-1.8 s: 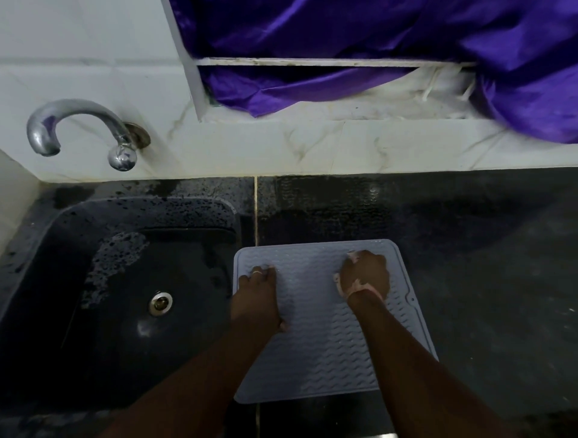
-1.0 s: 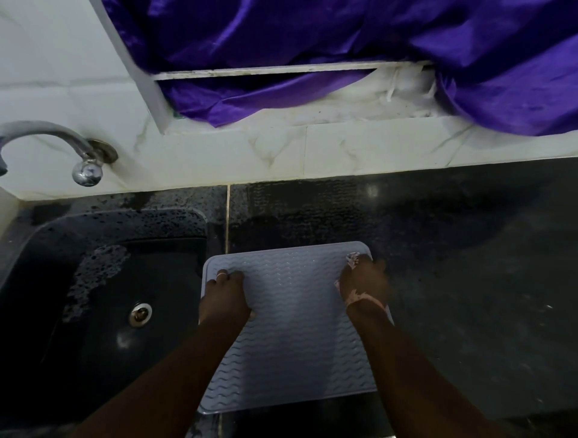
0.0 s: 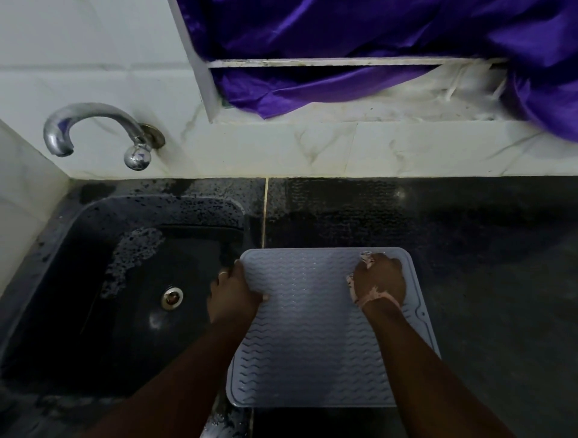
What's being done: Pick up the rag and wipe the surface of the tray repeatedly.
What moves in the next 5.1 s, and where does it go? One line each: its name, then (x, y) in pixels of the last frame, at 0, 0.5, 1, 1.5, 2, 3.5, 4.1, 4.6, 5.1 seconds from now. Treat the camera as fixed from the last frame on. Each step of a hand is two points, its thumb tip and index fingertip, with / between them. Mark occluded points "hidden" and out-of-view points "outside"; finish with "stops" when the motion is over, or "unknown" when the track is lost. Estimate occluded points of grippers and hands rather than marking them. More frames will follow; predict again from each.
checkered rag: (363, 269) (269, 272) (354, 270) (264, 274) (299, 269) (246, 287) (324, 311) (352, 315) (396, 290)
left hand: (267, 295)/(242, 261) (254, 285)/(239, 264) (266, 291)/(239, 263) (252, 285)/(237, 260) (245, 283)/(241, 277) (235, 280)/(238, 279) (280, 291)/(286, 289) (342, 303)/(348, 291) (323, 282)/(331, 276)
right hand: (369, 264)/(370, 267) (272, 261)/(277, 265) (359, 263)/(361, 271) (266, 266)/(273, 266) (301, 262)/(305, 268) (232, 260)/(236, 268) (327, 276)/(329, 285) (353, 288)/(362, 294) (398, 271)/(399, 272)

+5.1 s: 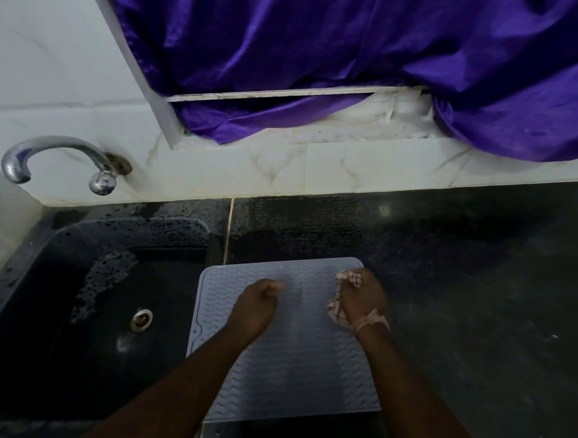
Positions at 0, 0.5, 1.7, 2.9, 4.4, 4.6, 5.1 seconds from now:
checkered rag: (343, 296) (349, 268) (311, 287) (255, 274) (329, 290) stops
left hand: (274, 292)/(283, 286) (254, 328)/(243, 278) (247, 316)/(236, 277) (233, 306)/(192, 281) (243, 318)/(228, 283) stops
right hand: (345, 278)/(345, 279) (345, 271)/(345, 270) (273, 279)/(276, 273) (201, 279)/(214, 273) (306, 273)/(312, 275) (301, 283)/(304, 275) (289, 285)/(289, 282)

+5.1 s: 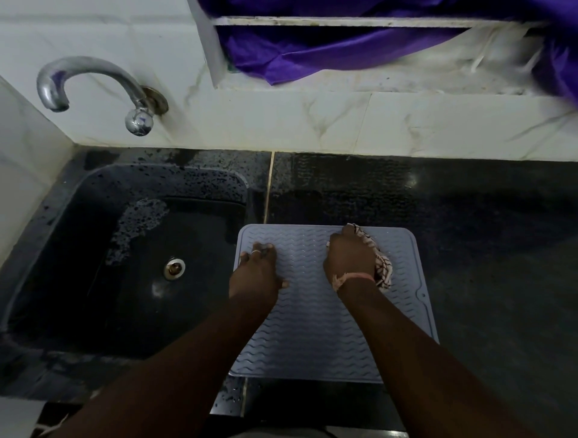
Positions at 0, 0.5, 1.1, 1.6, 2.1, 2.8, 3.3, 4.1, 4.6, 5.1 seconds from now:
checkered rag: (377, 258) (337, 252) (296, 246) (286, 246) (274, 265) (378, 262) (387, 243) (381, 264) (275, 239) (298, 238)
left hand: (285, 281)/(270, 243) (279, 274)/(269, 241) (285, 280)/(270, 243) (256, 275)/(247, 245) (254, 273)/(248, 248) (278, 281)/(271, 242) (273, 292)/(272, 238) (250, 255)/(251, 238) (257, 260)/(238, 230) (243, 265)/(242, 245)
right hand: (336, 252)/(335, 249) (297, 248)/(298, 246) (289, 256)/(302, 228) (289, 249)/(285, 248) (252, 241)/(255, 239) (376, 263)/(388, 241) (384, 253)/(392, 229) (391, 247)/(396, 229) (279, 258)/(271, 231) (295, 256)/(297, 227)

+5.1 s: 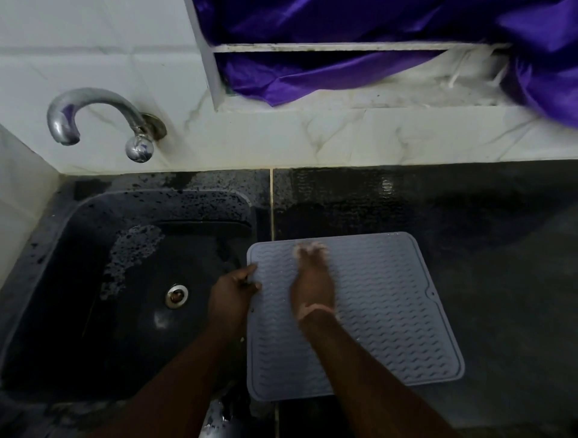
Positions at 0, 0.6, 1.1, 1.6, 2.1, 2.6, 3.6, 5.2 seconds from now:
checkered rag: (310, 252) (344, 239) (386, 287) (296, 274) (315, 264) (378, 297) (318, 296) (268, 334)
left hand: (259, 284)/(255, 264) (259, 284)/(254, 263) (259, 284)/(253, 264) (260, 283)/(254, 264) (259, 283)/(253, 264) (251, 304)/(254, 276) (261, 313)/(261, 279) (256, 305)/(260, 317)
right hand: (309, 270)/(307, 241) (340, 254)/(343, 236) (400, 258)/(399, 253) (297, 275)/(291, 261) (303, 283)/(309, 257) (384, 285)/(389, 267) (309, 312)/(314, 287) (267, 346)/(268, 334)

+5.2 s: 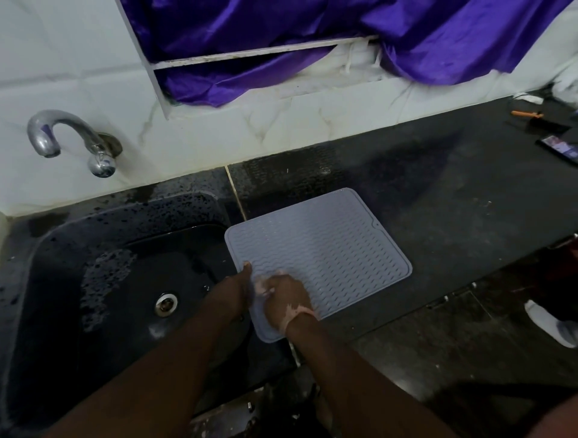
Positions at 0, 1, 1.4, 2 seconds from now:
checkered rag: (266, 284) (315, 302) (297, 276) (311, 268)
right hand: (268, 292)/(265, 287) (315, 266)/(315, 264) (290, 284)/(292, 283) (311, 274)/(312, 272)

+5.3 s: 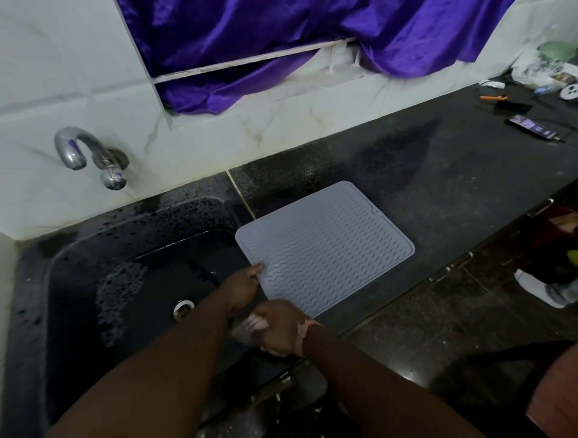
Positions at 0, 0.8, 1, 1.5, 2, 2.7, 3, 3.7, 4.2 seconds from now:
checkered rag: (251, 328) (265, 278) (274, 245) (262, 264) (295, 271) (342, 218) (369, 203) (342, 183) (356, 195)
left hand: (259, 283)/(261, 269) (238, 291)/(240, 275) (232, 256)/(244, 266) (197, 283)/(239, 278) (253, 244)/(269, 247) (314, 191)/(343, 208) (338, 189)/(344, 201) (344, 222)/(326, 196) (342, 215)/(325, 193)
right hand: (250, 335)/(251, 329) (261, 270)/(267, 273) (264, 244)/(274, 244) (267, 250)/(256, 251) (302, 256)/(285, 259) (335, 221)/(334, 209) (367, 206)/(368, 201) (352, 191)/(344, 183) (365, 197)/(357, 192)

